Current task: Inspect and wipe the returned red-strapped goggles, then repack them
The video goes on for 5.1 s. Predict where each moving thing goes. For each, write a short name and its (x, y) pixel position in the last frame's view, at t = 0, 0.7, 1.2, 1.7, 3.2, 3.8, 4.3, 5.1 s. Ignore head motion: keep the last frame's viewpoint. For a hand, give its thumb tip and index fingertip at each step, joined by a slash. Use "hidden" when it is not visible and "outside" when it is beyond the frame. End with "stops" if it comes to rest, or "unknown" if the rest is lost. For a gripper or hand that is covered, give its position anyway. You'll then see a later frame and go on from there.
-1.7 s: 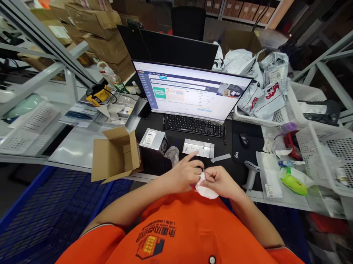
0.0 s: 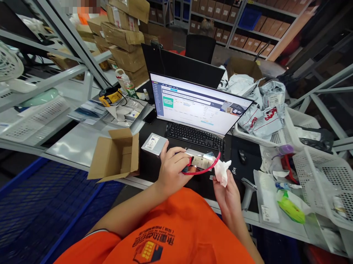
red-framed goggles: (202, 164) (202, 162) (207, 156) (210, 160) (210, 157) (205, 156) (204, 173) (200, 186)
crumpled white tissue: (222, 172) (210, 170) (205, 168) (213, 170) (204, 165) (200, 166) (202, 173) (205, 185)
left hand: (193, 163)/(190, 168) (194, 162)/(194, 166) (197, 165)/(197, 166) (204, 176)/(202, 175) (201, 165)/(197, 167) (197, 165)/(194, 168) (196, 174)/(196, 174) (199, 188)/(200, 183)
right hand: (227, 172)/(225, 172) (205, 170)/(216, 174) (202, 166)/(214, 173) (210, 169)/(211, 163) (200, 161)/(203, 159) (194, 165)/(198, 166) unknown

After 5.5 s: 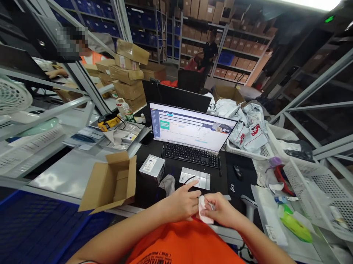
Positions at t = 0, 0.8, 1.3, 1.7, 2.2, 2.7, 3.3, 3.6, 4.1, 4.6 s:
red-framed goggles: (200, 209) (195, 209) (200, 200) (200, 197) (196, 173) (192, 174) (194, 176) (201, 190) (196, 184) (191, 175)
crumpled white tissue: (205, 210) (222, 195) (231, 186) (242, 188) (214, 179) (204, 167) (223, 172) (236, 171) (212, 191) (198, 200)
left hand: (196, 216)/(195, 209) (192, 214)/(188, 207) (191, 204)/(188, 199) (190, 200)/(187, 194) (192, 180)/(189, 182) (191, 181)/(188, 181) (186, 180)/(184, 182) (190, 193)/(189, 191) (191, 197)/(192, 169) (197, 182)/(193, 170)

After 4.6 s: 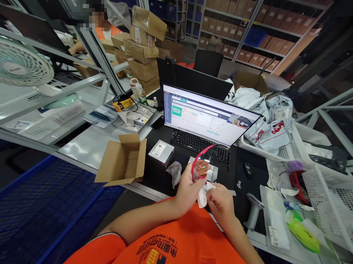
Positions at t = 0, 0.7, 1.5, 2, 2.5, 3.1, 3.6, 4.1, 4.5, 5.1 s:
red-framed goggles: (201, 168) (206, 168) (209, 164) (208, 162) (206, 170) (207, 175) (209, 176) (214, 179) (215, 174) (218, 181)
crumpled white tissue: (205, 194) (216, 180) (214, 177) (209, 175) (219, 170) (226, 172) (224, 172) (226, 174) stops
left hand: (207, 177)/(204, 163) (208, 180)/(205, 161) (207, 179)/(207, 159) (203, 176)/(205, 160) (199, 179)/(207, 164) (197, 181)/(209, 167) (198, 183)/(215, 170) (203, 182)/(220, 172) (201, 182)/(206, 154) (197, 169)/(202, 167)
right hand: (210, 193)/(209, 203) (208, 180)/(209, 177) (208, 175)/(212, 181) (201, 174)/(208, 176) (217, 163)/(214, 164) (226, 172)/(228, 169) (223, 174)/(227, 170) (227, 182)/(222, 174) (236, 176)/(233, 175) (241, 185)/(239, 182)

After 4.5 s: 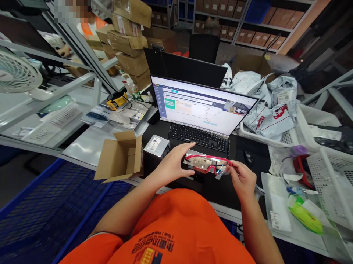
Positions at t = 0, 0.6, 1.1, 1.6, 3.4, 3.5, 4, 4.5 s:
red-framed goggles: (207, 164) (209, 171) (209, 171) (209, 169) (208, 152) (210, 155) (200, 150) (209, 166)
white tissue sheet: hidden hidden hidden hidden hidden (292, 182) (200, 175) (223, 160)
left hand: (192, 173)/(197, 145) (187, 161)/(193, 158) (186, 160)/(193, 157) (189, 159)/(193, 151) (209, 167)/(206, 154) (210, 169)/(208, 156) (199, 173)/(198, 155) (203, 181)/(210, 166)
right hand: (230, 165)/(226, 164) (233, 174)/(230, 171) (231, 174)/(228, 173) (230, 178)/(228, 175) unknown

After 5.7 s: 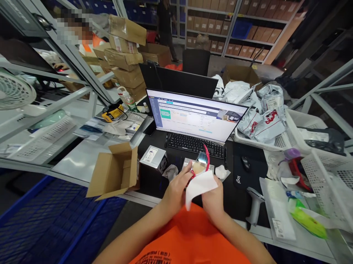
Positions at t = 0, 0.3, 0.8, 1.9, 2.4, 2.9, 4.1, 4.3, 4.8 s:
red-framed goggles: (201, 164) (195, 164) (195, 179) (193, 179) (197, 179) (196, 179) (192, 188) (192, 172) (194, 171)
white tissue sheet: (200, 186) (196, 184) (210, 168) (200, 166) (204, 160) (224, 174) (223, 174) (216, 176) (202, 181)
left hand: (193, 188)/(196, 174) (191, 182)/(192, 176) (190, 181)/(193, 179) (193, 179)/(193, 174) (190, 185)/(193, 183) (184, 187)/(187, 186) (182, 193)/(182, 193) (184, 180)/(184, 180) (195, 182)/(193, 182)
right hand: (197, 179)/(199, 176) (192, 184)/(195, 182) (203, 169)/(207, 169) (194, 170)/(205, 175) (203, 158)/(204, 157) (217, 174)/(221, 175) (223, 170)/(236, 173) unknown

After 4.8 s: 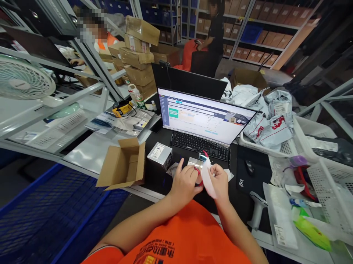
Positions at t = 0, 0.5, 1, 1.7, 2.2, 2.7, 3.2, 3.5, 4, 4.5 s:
red-framed goggles: (201, 169) (199, 168) (199, 179) (199, 181) (202, 179) (202, 161) (202, 156) (202, 158) (197, 166) (200, 168)
white tissue sheet: (208, 179) (208, 177) (204, 187) (210, 201) (225, 181) (206, 174) (204, 168) (200, 172) (204, 169) (206, 172)
left hand: (202, 180)/(199, 180) (202, 191)/(201, 176) (196, 182)/(202, 178) (196, 184)/(203, 178) (190, 177)/(198, 168) (197, 167)/(197, 155) (194, 173)/(195, 161) (193, 173)/(197, 162) (193, 173)/(197, 161) (195, 176)/(200, 164)
right hand: (205, 169)/(212, 177) (205, 169)/(212, 176) (198, 181)/(206, 185) (200, 195)/(215, 188) (229, 179)/(234, 181) (214, 174)/(212, 176) (206, 161)/(214, 174) (202, 163)/(213, 173) (204, 159)/(211, 167) (209, 159)/(211, 163)

